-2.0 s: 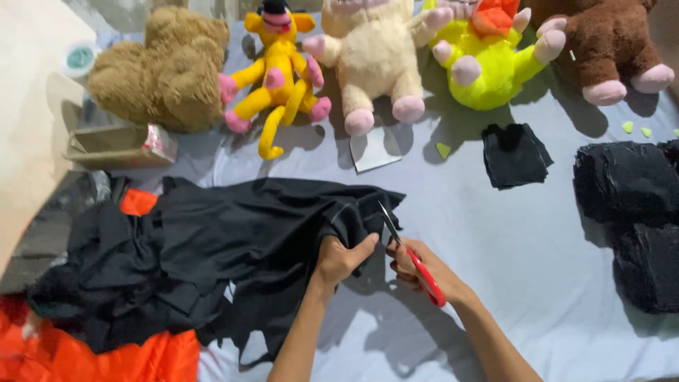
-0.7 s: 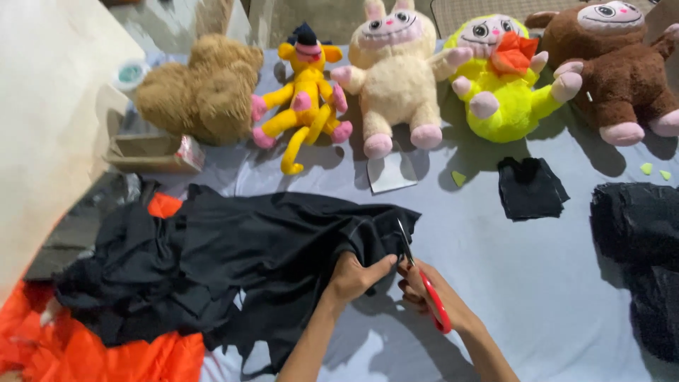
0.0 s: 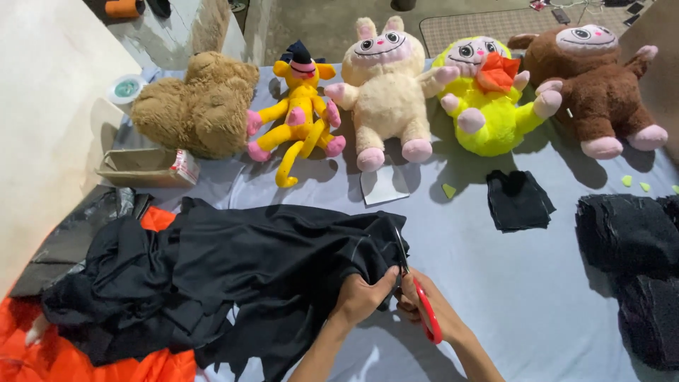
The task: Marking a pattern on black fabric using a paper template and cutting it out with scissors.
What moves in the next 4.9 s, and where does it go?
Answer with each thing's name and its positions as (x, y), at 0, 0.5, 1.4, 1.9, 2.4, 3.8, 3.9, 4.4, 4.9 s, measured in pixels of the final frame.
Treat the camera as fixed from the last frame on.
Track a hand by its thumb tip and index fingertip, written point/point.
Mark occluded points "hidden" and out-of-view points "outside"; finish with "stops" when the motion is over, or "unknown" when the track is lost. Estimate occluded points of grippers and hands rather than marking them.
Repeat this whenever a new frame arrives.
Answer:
left hand: (397, 268)/(395, 273) (396, 270)/(391, 286) (397, 271)/(378, 296) (387, 266)/(367, 283) (378, 269)/(378, 250) (377, 259)/(348, 284) (376, 261)/(360, 287) (377, 256)/(378, 261) (372, 214)/(358, 239)

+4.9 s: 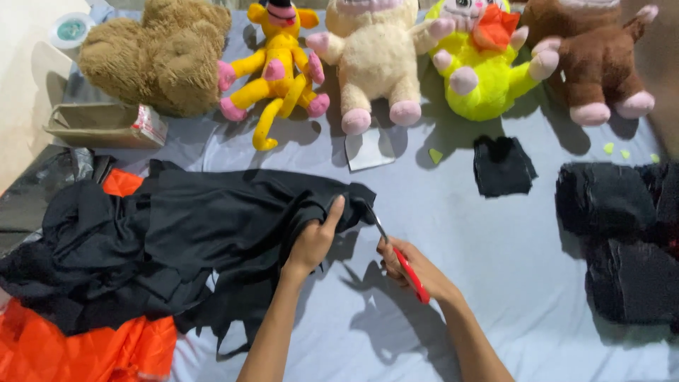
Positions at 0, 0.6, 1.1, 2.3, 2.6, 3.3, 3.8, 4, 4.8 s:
left hand: (355, 178)/(340, 204) (364, 212)/(355, 243) (346, 244)/(344, 261) (358, 232)/(332, 263) (358, 235)/(334, 264) (356, 242)/(334, 265) (369, 205)/(352, 227) (365, 219)/(343, 236) (347, 218)/(339, 234)

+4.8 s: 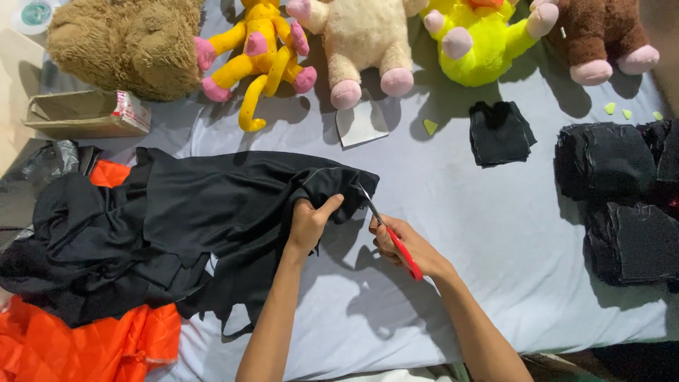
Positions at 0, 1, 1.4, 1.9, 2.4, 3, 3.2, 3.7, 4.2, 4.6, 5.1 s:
left hand: (342, 199)/(335, 215) (354, 209)/(339, 222) (354, 209)/(335, 227) (354, 210)/(329, 223) (356, 216)/(325, 235) (354, 212)/(319, 234) (357, 217)/(322, 238) (356, 216)/(320, 238) (355, 228)/(327, 243) (356, 217)/(318, 239) (361, 220)/(325, 244)

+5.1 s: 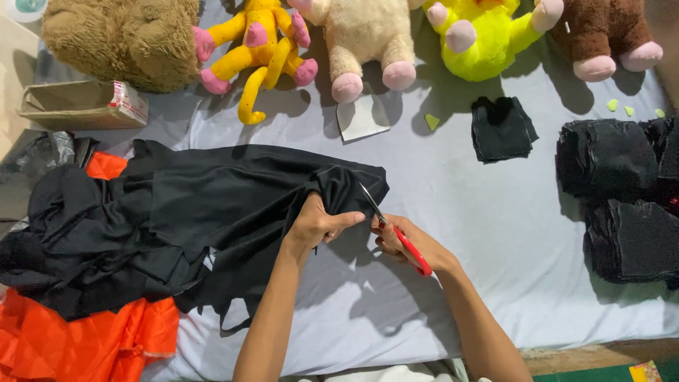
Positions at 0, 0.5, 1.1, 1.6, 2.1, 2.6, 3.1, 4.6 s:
left hand: (363, 215)/(327, 239) (364, 213)/(329, 238) (365, 219)/(332, 241) (359, 222)/(327, 239) (370, 226)/(332, 243) (358, 232)/(330, 244) (371, 220)/(336, 244) (360, 194)/(355, 190)

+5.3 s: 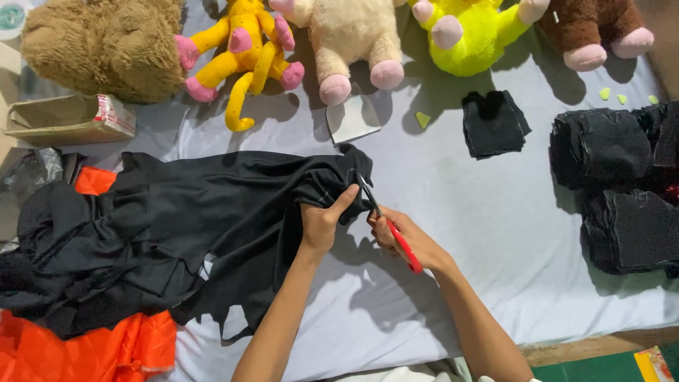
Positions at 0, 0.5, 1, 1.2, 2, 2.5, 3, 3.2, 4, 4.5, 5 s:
left hand: (359, 185)/(354, 188) (361, 193)/(358, 186) (358, 198)/(358, 188) (358, 199)/(357, 189) (359, 199)/(356, 190) (361, 201)/(351, 186) (364, 201)/(355, 192) (363, 201)/(357, 196) (366, 203)/(357, 199) (371, 203)/(361, 202) (373, 200)/(362, 210)

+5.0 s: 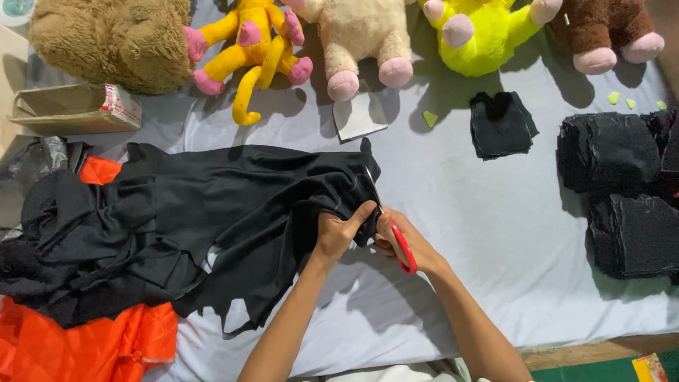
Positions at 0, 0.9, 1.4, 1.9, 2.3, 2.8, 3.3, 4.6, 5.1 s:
left hand: (379, 198)/(367, 208) (379, 204)/(372, 208) (377, 209)/(371, 208) (374, 202)/(370, 195) (363, 195)/(356, 185) (374, 207)/(363, 187) (369, 201)/(360, 183) (364, 202)/(356, 189) (362, 205)/(355, 194)

